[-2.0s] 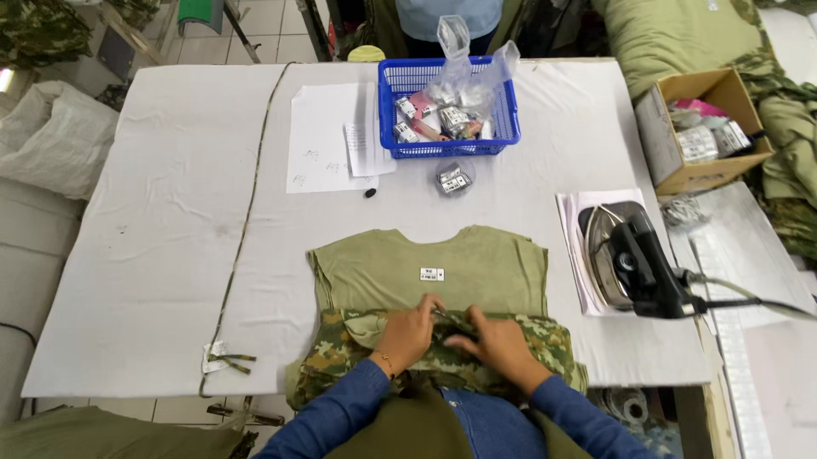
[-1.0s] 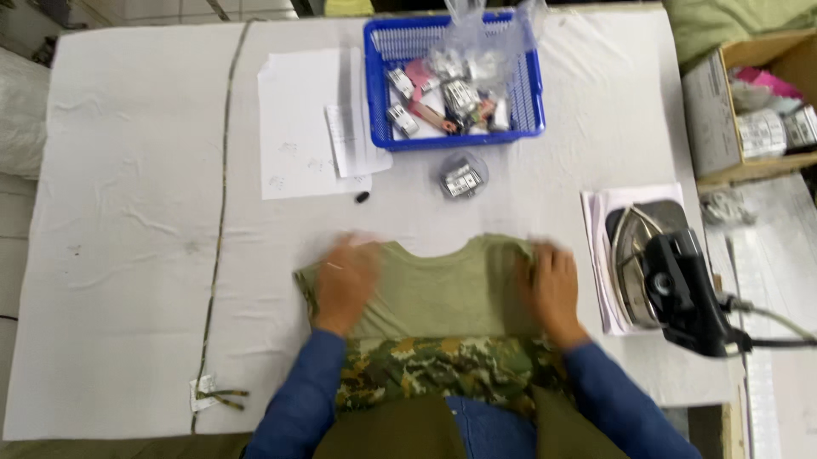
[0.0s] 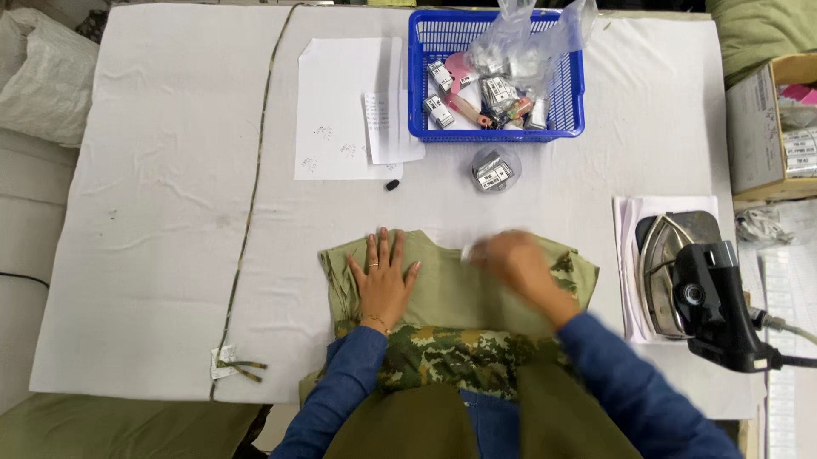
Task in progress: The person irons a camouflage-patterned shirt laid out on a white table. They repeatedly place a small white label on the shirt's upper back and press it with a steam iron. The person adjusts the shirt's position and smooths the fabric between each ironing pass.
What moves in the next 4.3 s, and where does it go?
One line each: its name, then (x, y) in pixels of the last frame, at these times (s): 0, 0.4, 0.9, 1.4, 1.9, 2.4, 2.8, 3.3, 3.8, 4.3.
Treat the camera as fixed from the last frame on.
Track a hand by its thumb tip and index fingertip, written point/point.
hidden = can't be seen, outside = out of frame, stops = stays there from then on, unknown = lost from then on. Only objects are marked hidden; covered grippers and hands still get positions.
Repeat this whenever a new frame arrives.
black steam iron: (697, 291) (697, 291) (697, 291) (694, 292) (473, 285) (693, 293) (700, 301) stops
green and camouflage shirt: hidden hidden hidden hidden hidden hidden (469, 353) (465, 339) (463, 296) (459, 300)
small white label: (470, 254) (461, 285) (463, 286) (462, 287) (462, 287) (462, 287) (462, 287) (462, 287) hidden hidden
left hand: (419, 263)/(400, 233) (455, 286)/(413, 243) (456, 289)/(414, 242) (364, 258)/(334, 232) (322, 227)/(308, 208) (352, 279)/(348, 263) (471, 356)/(467, 345) (392, 322)/(397, 324) (397, 247)/(388, 243) (395, 269)/(365, 243)
right hand: (482, 261)/(484, 255) (473, 288)/(494, 281) (475, 287)/(496, 281) (703, 249)/(727, 261) (432, 310)/(426, 265) (689, 255)/(710, 273) (476, 369)/(482, 366) (557, 336)/(547, 336) (560, 268)/(562, 258) (497, 180)/(498, 175)

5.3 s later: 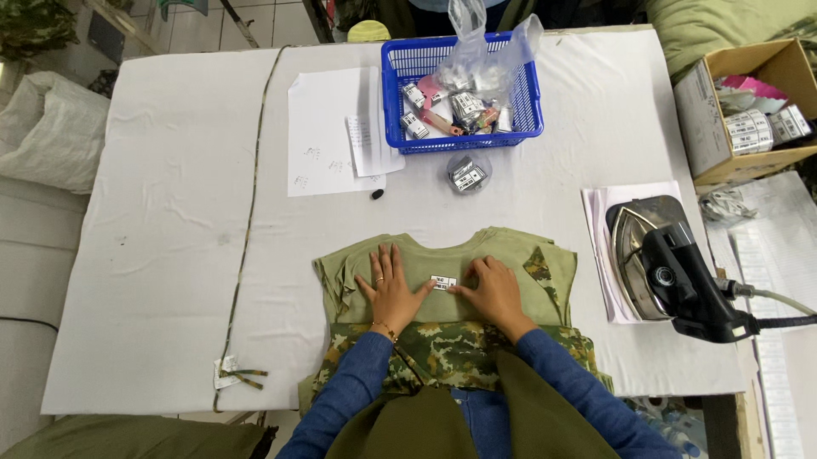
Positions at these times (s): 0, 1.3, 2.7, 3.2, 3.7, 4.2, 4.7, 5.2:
green and camouflage shirt: hidden hidden hidden (451, 341) (453, 322) (447, 299) stops
left hand: (434, 283)/(396, 247) (358, 261)/(328, 245) (314, 252)/(311, 242) (449, 348)/(449, 317) (377, 310)/(382, 301) (380, 259)/(370, 254) (364, 260)/(330, 242) (356, 279)/(341, 258)
right hand: (453, 293)/(470, 280) (660, 233)/(694, 241) (596, 262)/(615, 234) (451, 328)/(455, 333) (542, 310)/(528, 288) (529, 250)/(528, 245) (521, 241)/(540, 212) (472, 182)/(469, 178)

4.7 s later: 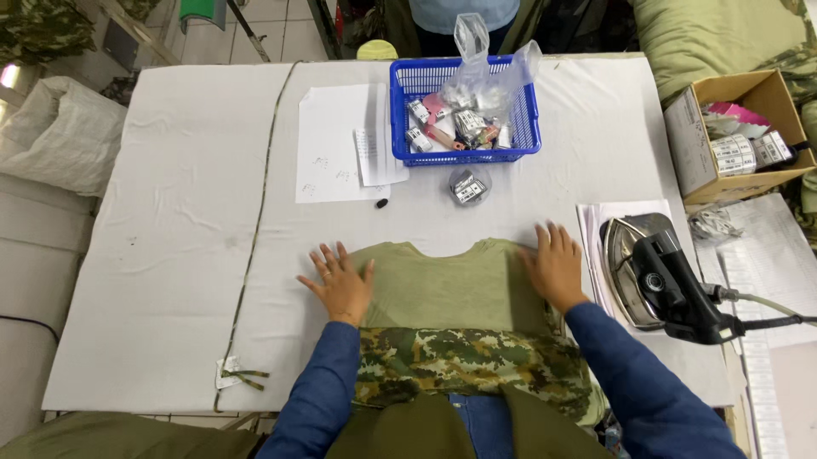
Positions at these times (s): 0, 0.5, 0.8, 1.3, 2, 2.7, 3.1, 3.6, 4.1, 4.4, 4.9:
black steam iron: (656, 279) (656, 279) (656, 279) (656, 279) (656, 279) (639, 274) (452, 289) (646, 271) (652, 281) stops
green and camouflage shirt: hidden hidden hidden hidden hidden hidden hidden hidden (457, 349) (448, 349) (449, 303)
small white label: hidden (466, 190) (450, 277) (452, 289) (453, 291) (451, 291) (451, 291) (451, 291) (451, 291) (451, 291) hidden
left hand: (370, 264)/(338, 246) (362, 282)/(349, 261) (389, 281)/(377, 264) (438, 293)/(405, 254) (440, 296)/(406, 256) (313, 262)/(296, 248) (365, 227)/(361, 216) (330, 271)/(327, 261) (467, 359)/(452, 347) (388, 339)/(397, 336) (389, 254)/(383, 253)
right hand: (521, 251)/(540, 224) (475, 194)/(472, 191) (453, 281)/(455, 274) (460, 296)/(480, 292) (461, 298)/(483, 292) (622, 243)/(652, 240) (410, 307)/(416, 278) (628, 233)/(656, 245) (463, 349)/(465, 357) (504, 346)/(498, 333) (536, 239)/(538, 236)

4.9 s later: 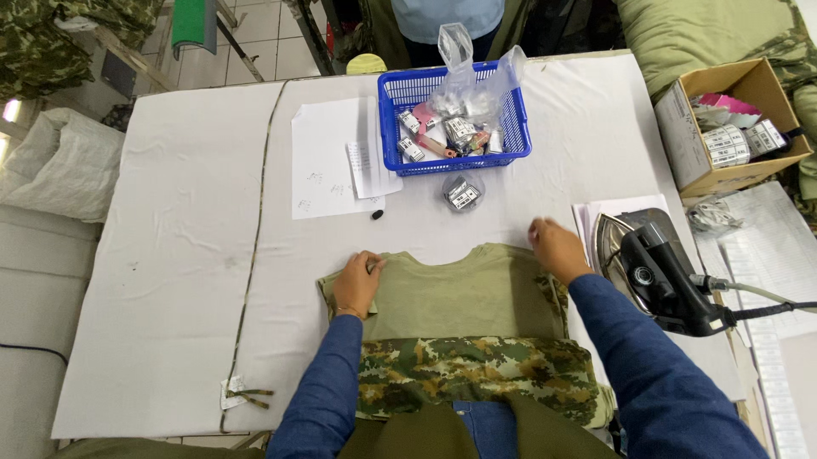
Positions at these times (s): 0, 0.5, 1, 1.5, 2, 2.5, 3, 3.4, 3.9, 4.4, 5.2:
black steam iron: (650, 273) (650, 273) (650, 273) (650, 273) (650, 273) (650, 273) (644, 267) (533, 277) (552, 271) (641, 269) (641, 269)
small white label: hidden (459, 193) (451, 307) (451, 307) (441, 299) (443, 300) (441, 298) (441, 298) (441, 298) (441, 298) hidden
left hand: (385, 263)/(379, 263) (406, 294)/(392, 269) (418, 297)/(403, 268) (416, 292)/(392, 265) (435, 306)/(390, 267) (433, 303)/(390, 266) (384, 285)/(348, 264) (342, 266)/(327, 250) (344, 271)/(339, 261) (396, 301)/(391, 281) (371, 294)/(369, 287)
right hand: (531, 239)/(533, 235) (467, 201)/(468, 197) (475, 293)/(470, 281) (476, 297)/(481, 288) (451, 301)/(474, 293) (453, 302)/(476, 292) (629, 229)/(674, 223) (496, 280)/(508, 256) (512, 256)/(526, 235) (506, 283)/(504, 299) (536, 289)/(520, 279)

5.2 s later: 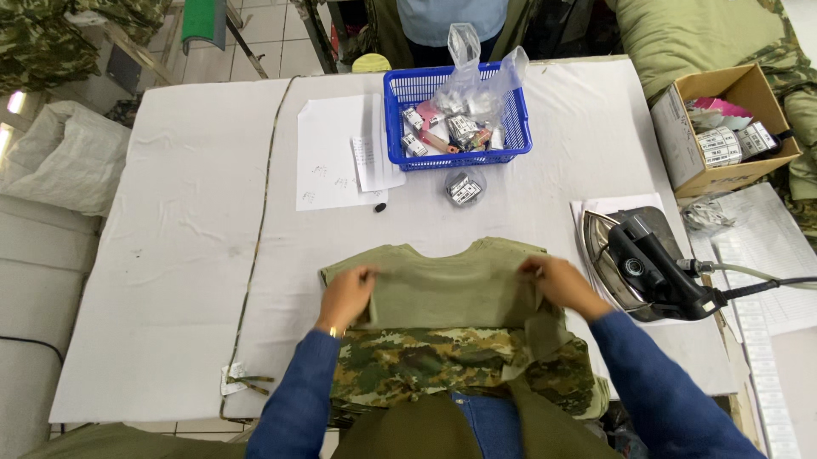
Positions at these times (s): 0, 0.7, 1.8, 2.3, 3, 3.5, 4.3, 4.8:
black steam iron: (640, 264) (640, 264) (640, 264) (640, 264) (640, 264) (621, 260) (624, 274) (644, 283)
left hand: (375, 283)/(373, 277) (409, 284)/(407, 270) (406, 284)/(384, 260) (433, 295)/(395, 260) (437, 291)/(398, 257) (357, 281)/(342, 267) (360, 287)/(351, 277) (450, 342)/(453, 332)
right hand: (536, 282)/(521, 273) (501, 277)/(507, 251) (456, 290)/(459, 277) (453, 294)/(475, 286) (454, 294)/(477, 285) (592, 232)/(617, 216) (593, 247)/(619, 236) (460, 345)/(464, 341)

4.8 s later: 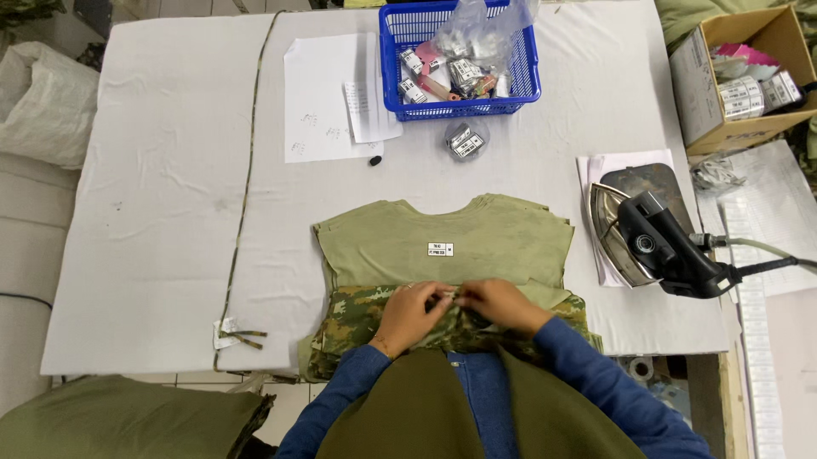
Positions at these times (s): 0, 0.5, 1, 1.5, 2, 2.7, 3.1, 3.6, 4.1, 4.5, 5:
black steam iron: (650, 242) (650, 242) (650, 242) (650, 242) (650, 242) (650, 242) (650, 242) (650, 242) (643, 233) (522, 230) (555, 224)
green and camouflage shirt: (453, 306) (454, 282) (444, 260) stops
small white label: hidden hidden hidden hidden hidden (461, 172) (442, 250) stops
left hand: (449, 299)/(452, 289) (377, 276)/(378, 264) (365, 219)/(359, 218) (401, 238)/(400, 232) (390, 226)/(387, 219) (403, 234)/(386, 205) (424, 249)/(394, 217) (432, 250)/(393, 214) (376, 231)/(347, 208) (353, 229)/(338, 209) (345, 233)/(336, 213)
right hand: (458, 302)/(463, 299) (539, 291)/(546, 281) (522, 215)/(523, 215) (378, 333)/(379, 327) (483, 148)/(482, 142) (470, 180)/(472, 165) (457, 253)/(475, 244) (456, 250)/(474, 241) (632, 201)/(659, 193) (490, 230)/(502, 221) (525, 206)/(544, 194)

